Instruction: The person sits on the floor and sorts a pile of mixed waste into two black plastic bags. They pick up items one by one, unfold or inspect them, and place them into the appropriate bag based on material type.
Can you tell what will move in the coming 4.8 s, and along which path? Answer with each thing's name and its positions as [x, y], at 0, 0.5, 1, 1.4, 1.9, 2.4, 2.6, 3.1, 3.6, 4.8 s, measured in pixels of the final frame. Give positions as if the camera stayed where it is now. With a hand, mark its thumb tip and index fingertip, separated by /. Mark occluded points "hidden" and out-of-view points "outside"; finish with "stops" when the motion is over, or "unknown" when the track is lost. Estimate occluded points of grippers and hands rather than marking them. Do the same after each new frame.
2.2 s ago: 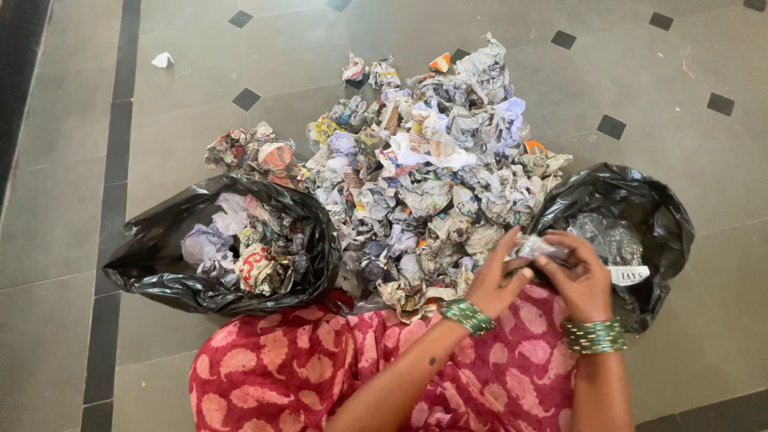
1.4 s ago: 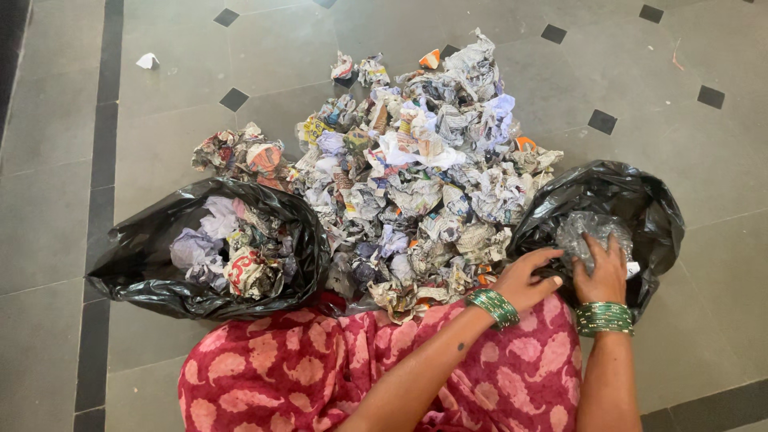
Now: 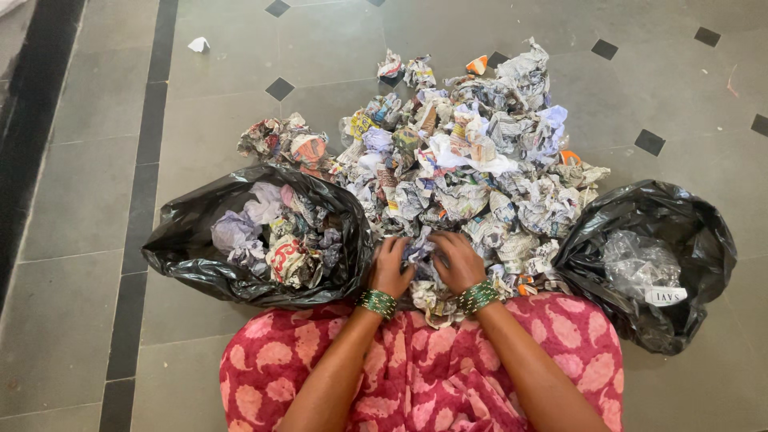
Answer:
newspaper sheet with crossword and purple print: [419, 251] [422, 243] [419, 244] [433, 239] [426, 252] [442, 248] [428, 252] [435, 234] [427, 222] [450, 227]
left hand: [413, 265]/[408, 235] [410, 240]/[405, 227] [428, 256]/[408, 222] [412, 243]/[411, 239] [420, 247]/[415, 240] [422, 258]/[417, 233] [410, 247]/[408, 227] [440, 261]/[403, 227] [406, 243]/[387, 221] [406, 239]/[402, 230]
right hand: [434, 257]/[431, 238] [439, 249]/[438, 234] [442, 248]/[445, 242] [469, 231]/[466, 235] [448, 246]/[442, 233] [467, 237]/[471, 219] [451, 252]/[448, 227] [459, 240]/[466, 229] [460, 243]/[473, 216] [494, 223]/[498, 228]

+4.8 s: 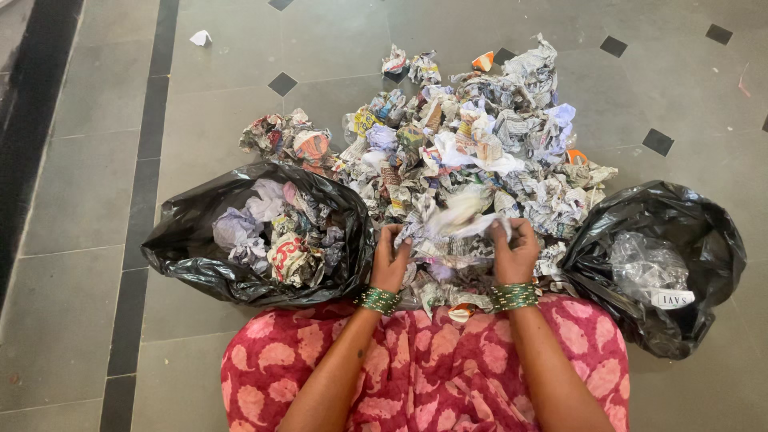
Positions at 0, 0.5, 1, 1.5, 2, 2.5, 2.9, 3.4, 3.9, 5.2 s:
newspaper sheet with crossword and purple print: [454, 228] [448, 243] [451, 209] [439, 222] [464, 220] [479, 233] [440, 235] [430, 233] [409, 236] [467, 273]
left hand: [409, 239]/[405, 230] [427, 253]/[417, 232] [360, 226]/[364, 226] [359, 220]/[354, 215] [327, 220]/[337, 215] [331, 219]/[334, 215] [335, 218]/[339, 228] [351, 223]/[353, 208] [382, 221]/[384, 214] [371, 228]/[337, 204]
right hand: [499, 224]/[502, 229] [474, 239]/[494, 214] [537, 223]/[550, 212] [529, 224]/[536, 211] [572, 231]/[611, 213] [619, 244]/[675, 223] [531, 215]/[533, 199] [428, 228]/[434, 226] [492, 184]/[488, 183] [577, 291]/[561, 256]

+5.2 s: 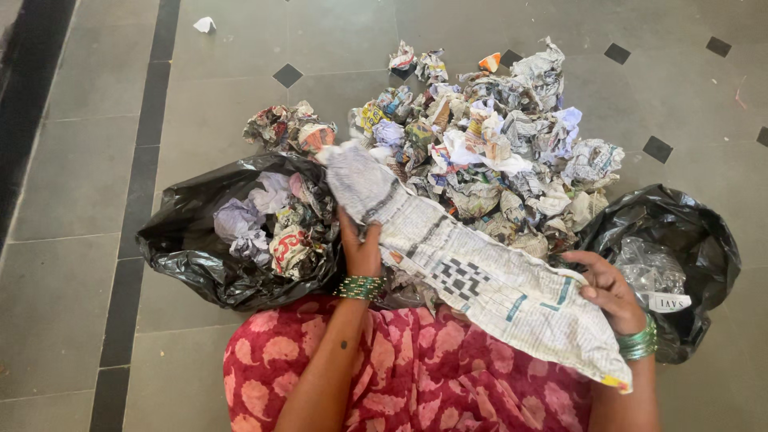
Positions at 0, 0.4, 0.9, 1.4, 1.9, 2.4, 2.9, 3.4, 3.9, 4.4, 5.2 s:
newspaper sheet with crossword and purple print: [472, 271] [458, 246] [443, 258] [453, 272] [452, 277] [435, 273] [436, 258] [440, 265] [430, 266] [429, 275] [425, 271]
left hand: [376, 222]/[343, 197] [435, 249]/[423, 208] [429, 240]/[421, 223] [441, 256]/[433, 235] [454, 277]/[436, 240] [418, 255]/[429, 228] [427, 254]/[423, 221] [439, 253]/[451, 234] [421, 244]/[432, 245] [412, 243]/[439, 241] [417, 240]/[437, 248]
right hand: [580, 292]/[565, 258] [524, 244]/[486, 212] [474, 252]/[463, 223] [463, 253]/[470, 242] [462, 253]/[465, 238] [446, 271]/[440, 252] [447, 271]/[447, 240] [443, 259]/[451, 250] [437, 268]/[438, 251] [445, 264]/[445, 278] [428, 276]/[426, 244]

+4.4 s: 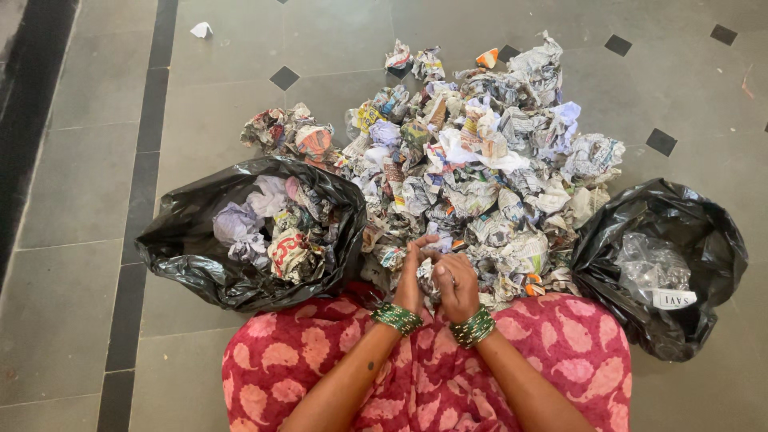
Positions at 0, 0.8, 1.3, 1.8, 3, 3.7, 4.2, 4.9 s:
newspaper sheet with crossword and purple print: [427, 275] [423, 271] [405, 267] [357, 231] [268, 231] stops
crushed orange and white paper cup: [451, 210] [451, 210] [451, 210] hidden hidden [453, 207] [433, 238] [439, 237]
left hand: [408, 243]/[436, 241] [413, 240]/[434, 247] [378, 239]/[423, 229] [321, 219]/[319, 189] [396, 228]/[397, 209] [449, 259]/[438, 224] [432, 242]/[429, 222] [437, 240]/[436, 230]
right hand: [440, 264]/[441, 278] [422, 276]/[420, 244] [407, 258]/[405, 272] [364, 195]/[345, 200] [422, 217]/[410, 206] [458, 229]/[449, 211] [437, 253]/[443, 223] [448, 245]/[442, 224]

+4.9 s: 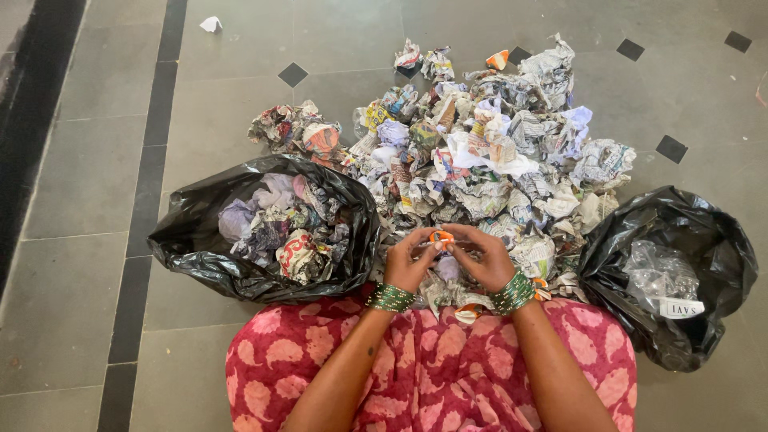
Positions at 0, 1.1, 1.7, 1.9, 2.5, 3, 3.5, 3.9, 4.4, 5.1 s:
crushed orange and white paper cup: [442, 240] [447, 236] [441, 239] [443, 235] [379, 211] [293, 220] stops
newspaper scrap with red and green print: hidden hidden hidden hidden hidden hidden [399, 263] [421, 258] [435, 251] [446, 251]
left hand: [439, 243]/[439, 233] [446, 248]/[446, 221] [434, 246]/[441, 224] [435, 251]/[442, 227] [373, 217]/[371, 200] [301, 212]/[275, 181] [418, 247]/[425, 225] [422, 255]/[425, 226] [427, 245]/[418, 227] [430, 240]/[429, 234]
right hand: [450, 248]/[445, 227] [456, 247]/[451, 235] [452, 242]/[449, 224] [445, 247]/[449, 225] [389, 240]/[389, 209] [323, 257]/[310, 228] [436, 254]/[428, 244] [408, 288]/[406, 255] [444, 251]/[449, 238] [473, 248]/[472, 242]

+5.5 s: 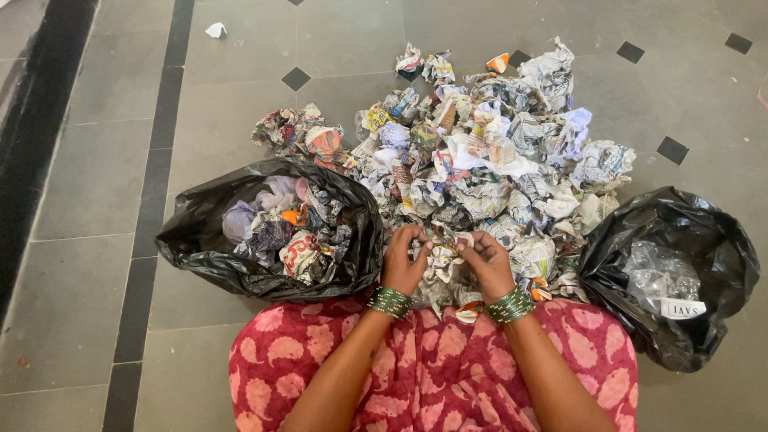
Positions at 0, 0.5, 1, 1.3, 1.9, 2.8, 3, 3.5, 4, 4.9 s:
newspaper scrap with red and green print: [442, 254] [448, 256] [437, 255] [446, 252] [447, 254] [453, 248] [461, 244] [455, 247] stops
left hand: [429, 242]/[423, 239] [433, 243]/[434, 240] [432, 244]/[431, 238] [430, 243]/[430, 235] [438, 252]/[435, 242] [427, 244]/[428, 236] [428, 238]/[427, 232] [429, 246]/[434, 243] [418, 253]/[425, 239] [450, 270]/[438, 238]
right hand: [462, 247]/[463, 242] [468, 240]/[477, 234] [446, 256]/[447, 249] [439, 259]/[451, 241] [459, 245]/[455, 240] [457, 251]/[455, 240] [471, 242]/[468, 241] [464, 249]/[462, 244] [475, 246]/[474, 236] [455, 255]/[458, 242]

